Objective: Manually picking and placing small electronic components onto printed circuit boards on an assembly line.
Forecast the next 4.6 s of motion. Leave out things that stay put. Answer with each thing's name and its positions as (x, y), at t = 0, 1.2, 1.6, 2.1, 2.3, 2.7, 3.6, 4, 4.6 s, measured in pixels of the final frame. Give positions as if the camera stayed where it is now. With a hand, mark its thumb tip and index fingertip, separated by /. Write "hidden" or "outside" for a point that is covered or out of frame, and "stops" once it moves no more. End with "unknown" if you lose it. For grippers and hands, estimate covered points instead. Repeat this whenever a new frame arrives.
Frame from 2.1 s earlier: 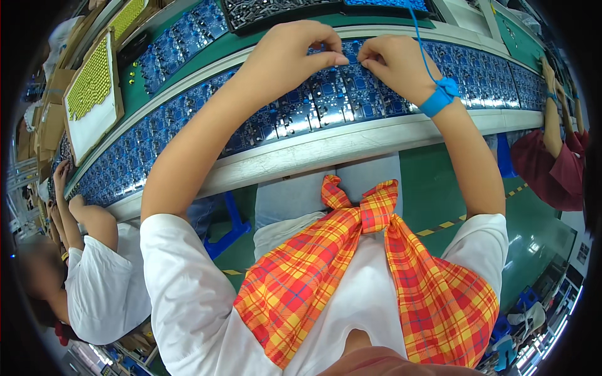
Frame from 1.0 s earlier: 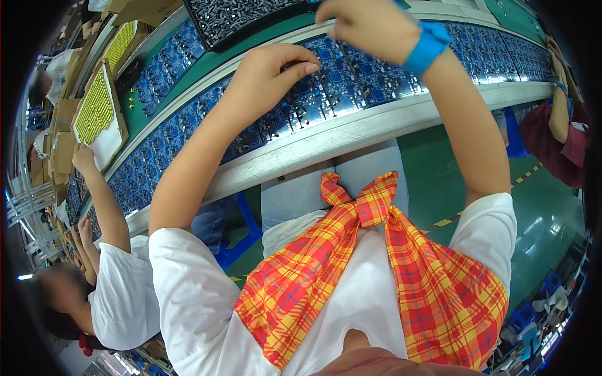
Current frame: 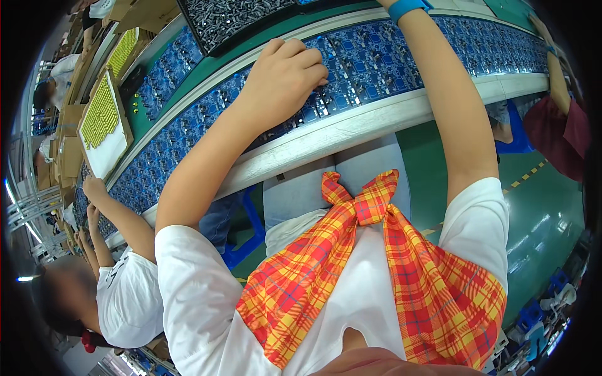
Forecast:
left hand: (320, 81)/(319, 77) (271, 25)/(270, 20) (303, 72)/(309, 64) (303, 78)/(308, 75) (301, 81)/(307, 77) (323, 108)/(331, 106) (235, 15)/(236, 9) (240, 7)/(240, 5) (320, 41)/(323, 37)
right hand: outside (355, 76)/(349, 72) (350, 79)/(345, 76) (345, 78)/(340, 75) (346, 77)/(340, 73) outside (356, 5)/(350, 0) (351, 22)/(350, 20) (351, 26)/(349, 24)

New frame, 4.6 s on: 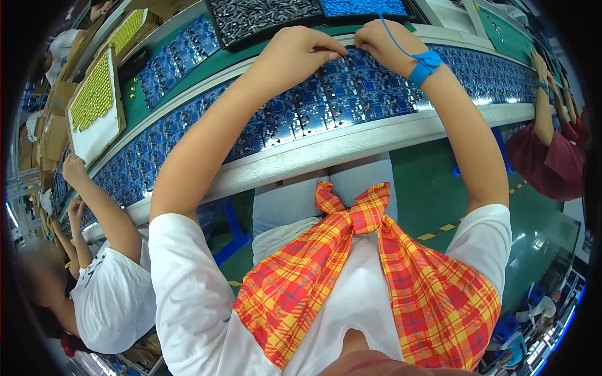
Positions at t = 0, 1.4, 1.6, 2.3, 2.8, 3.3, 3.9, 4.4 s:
small black capacitor: (342, 56) (354, 66) (353, 65) hidden hidden hidden hidden hidden
small black capacitor: hidden hidden hidden hidden hidden hidden (349, 68) (350, 80)
left hand: (337, 55)/(340, 50) (346, 61)/(354, 63) (346, 62)/(354, 62) (351, 62)/(359, 63) (287, 5)/outside outside (343, 65)/(346, 59) (347, 80)/(352, 74)
right hand: (364, 44)/(362, 41) outside outside outside (378, 63)/(373, 57) (374, 64)/(371, 61) (371, 65)/(366, 62) outside

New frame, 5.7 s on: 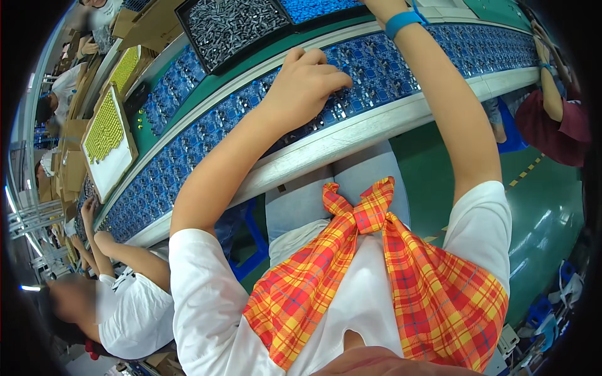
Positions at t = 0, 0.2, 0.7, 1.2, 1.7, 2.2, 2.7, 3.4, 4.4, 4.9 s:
left hand: (332, 87)/(345, 84) (334, 89)/(348, 87) (250, 26)/(250, 23) (252, 25)/(251, 26) (320, 75)/(325, 68) (301, 83)/(306, 79) (282, 94)/(287, 88) (263, 104)/(267, 97) (329, 163)/(331, 153) (390, 217)/(395, 207)
right hand: outside (349, 4)/outside (368, 79)/(361, 73) (364, 81)/(360, 80) (370, 87)/(355, 70) (270, 317)/(218, 313) (148, 355)/(120, 342) (229, 328)/(208, 316) (347, 96)/(340, 88) (356, 79)/(346, 76)

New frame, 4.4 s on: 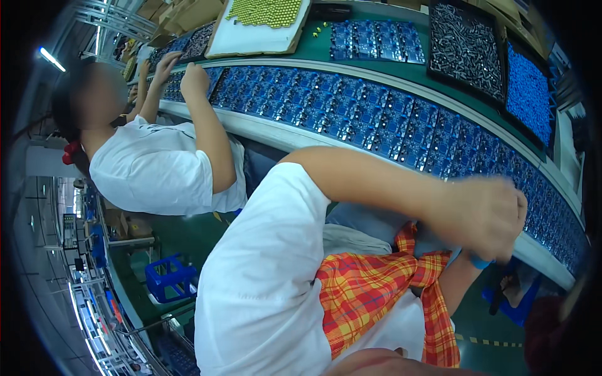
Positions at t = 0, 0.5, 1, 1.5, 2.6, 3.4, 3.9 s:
left hand: (488, 241)/(496, 237) (454, 295)/(462, 291) (460, 293)/(468, 286) (460, 211)/(464, 208) (494, 203)/(498, 203) (493, 198)/(496, 202) (502, 187)/(509, 186)
right hand: (512, 202)/(512, 192) (524, 198)/(522, 189) (531, 195)/(528, 188) (519, 108)/(524, 101) (521, 247)/(523, 243) (508, 256)/(510, 253) (515, 247)/(518, 241)

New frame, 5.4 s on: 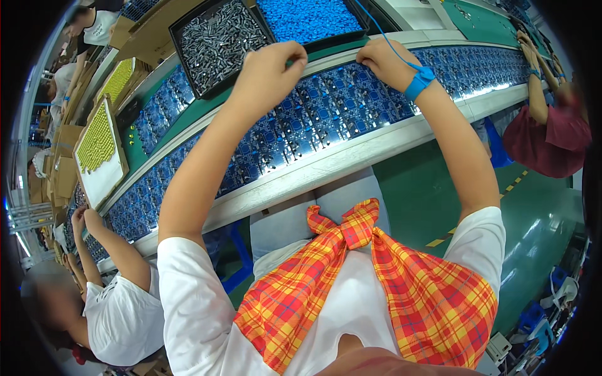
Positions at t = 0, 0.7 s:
left hand: (301, 58)/(301, 58) (347, 72)/(346, 68)
right hand: (364, 58)/(360, 55) (312, 28)/(312, 25)

